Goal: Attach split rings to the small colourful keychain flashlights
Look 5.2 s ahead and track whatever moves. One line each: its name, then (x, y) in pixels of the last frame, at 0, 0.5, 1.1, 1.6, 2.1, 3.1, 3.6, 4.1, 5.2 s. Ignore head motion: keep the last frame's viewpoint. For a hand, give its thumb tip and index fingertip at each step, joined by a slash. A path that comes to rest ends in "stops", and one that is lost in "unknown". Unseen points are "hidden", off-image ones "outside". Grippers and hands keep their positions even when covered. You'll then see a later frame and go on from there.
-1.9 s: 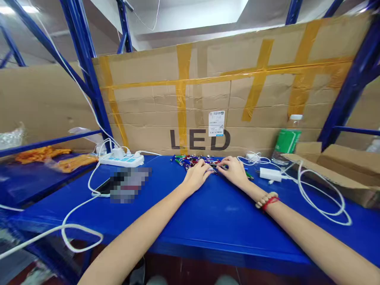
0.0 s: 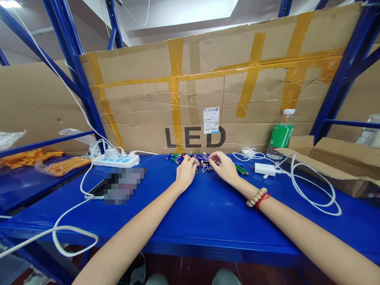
left hand: (198, 163)/(197, 165) (201, 164)/(199, 166) (201, 164)/(199, 167) (200, 164)/(201, 166) (202, 166)/(201, 167) (201, 163)/(198, 167) (202, 164)/(200, 167) (203, 163)/(205, 163) (204, 164)/(209, 161)
right hand: (211, 160)/(209, 159) (215, 166)/(213, 166) (212, 167)/(212, 167) (212, 167)/(214, 168) (203, 162)/(204, 162) (217, 164)/(213, 164) (213, 167)/(211, 166) (212, 167)/(215, 169) (205, 159)/(203, 162)

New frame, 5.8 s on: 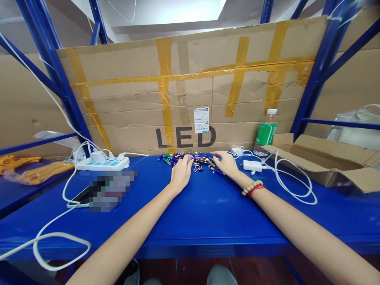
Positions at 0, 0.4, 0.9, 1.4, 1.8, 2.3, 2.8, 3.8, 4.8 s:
right hand: (214, 157)/(210, 154) (208, 164)/(206, 164) (206, 166)/(203, 163) (206, 166)/(203, 165) (208, 166)/(206, 165) (210, 162)/(208, 163) (206, 163)/(208, 168) (217, 157)/(211, 157) (210, 154)/(212, 154)

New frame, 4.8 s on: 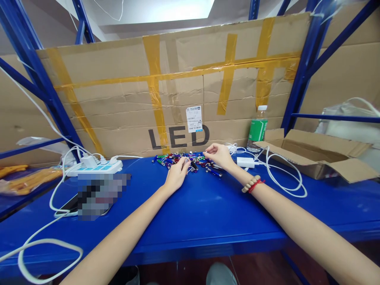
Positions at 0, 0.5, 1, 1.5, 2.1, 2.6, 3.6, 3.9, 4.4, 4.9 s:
metal split ring: (204, 153) (199, 163) (200, 166) (197, 162) (199, 160) (198, 162) (198, 163) (197, 159) (198, 163) (198, 163)
left hand: (190, 162)/(191, 164) (195, 167)/(197, 168) (198, 170)/(199, 173) (197, 169)/(198, 169) (197, 169)/(198, 170) (197, 168)/(196, 171) (197, 168)/(197, 171) (196, 167)/(196, 165) (195, 167)/(197, 166) (198, 169)/(201, 169)
right hand: (203, 153)/(206, 153) (199, 164)/(206, 165) (199, 167)/(207, 167) (198, 163)/(196, 161) (200, 163)/(197, 159) (201, 160)/(196, 162) (199, 164)/(199, 161) (201, 159)/(197, 159) (199, 167)/(198, 162) (198, 165)/(198, 160)

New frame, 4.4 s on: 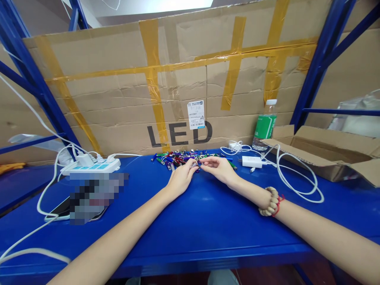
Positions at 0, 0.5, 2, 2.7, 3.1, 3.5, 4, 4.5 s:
silver keychain flashlight: (195, 164) (197, 168) (201, 172) (198, 169) (197, 170) (198, 175) (200, 178) (194, 169)
metal split ring: (200, 162) (200, 163) (203, 171) hidden hidden hidden hidden hidden
left hand: (197, 167)/(199, 166) (200, 170)/(203, 169) (201, 174)/(204, 179) (199, 170)/(205, 169) (199, 172)/(203, 171) (202, 176)/(205, 176) (205, 180)/(206, 180) (199, 168)/(201, 173)
right hand: (201, 168)/(200, 162) (200, 166)/(200, 159) (202, 177)/(205, 176) (199, 170)/(201, 170) (200, 169)/(199, 170) (205, 169)/(201, 168) (201, 169)/(194, 164) (199, 168)/(198, 166)

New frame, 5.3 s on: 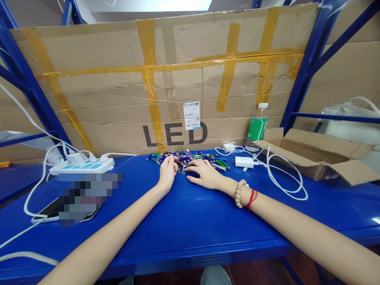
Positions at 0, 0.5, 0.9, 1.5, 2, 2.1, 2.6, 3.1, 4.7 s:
silver keychain flashlight: hidden hidden (174, 162) (177, 162) (177, 162) (179, 163) (180, 164) (181, 165) (185, 163)
dark red keychain flashlight: hidden (191, 172) (190, 168) (191, 167) (192, 168) (194, 169) (195, 172) (195, 171) (193, 160)
left hand: (174, 154)/(178, 159) (174, 153)/(178, 162) (185, 161)/(178, 164) (187, 162)/(182, 164) (185, 163)/(181, 165) (186, 164)/(182, 166) (187, 165)/(183, 167) (187, 165)/(183, 168) (192, 165)/(189, 169)
right hand: (188, 177)/(184, 172) (190, 175)/(192, 175) (189, 168)/(190, 169) (193, 162)/(189, 160) (190, 170)/(186, 165) (189, 172)/(186, 168) (190, 175)/(190, 176) (191, 172)/(193, 176) (195, 159)/(187, 153)

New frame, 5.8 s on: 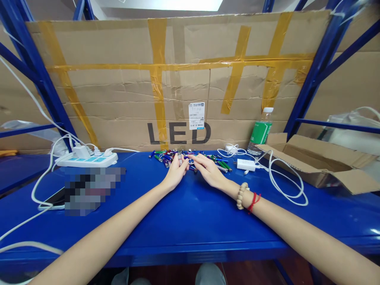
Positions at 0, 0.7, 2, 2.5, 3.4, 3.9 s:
silver keychain flashlight: (180, 159) (182, 160) (192, 161) (191, 161) (186, 164) (187, 162)
dark red keychain flashlight: (192, 162) (198, 171) (198, 159) (198, 161) (198, 163) (199, 166)
left hand: (191, 158)/(185, 161) (188, 162)/(185, 161) (195, 166)/(197, 164) (194, 165)/(195, 167) (188, 167)/(192, 160) (185, 160)/(184, 168)
right hand: (195, 161)/(186, 156) (191, 170)/(194, 176) (197, 159)/(192, 155) (196, 160)/(190, 156) (196, 161)/(189, 157) (195, 166)/(188, 160)

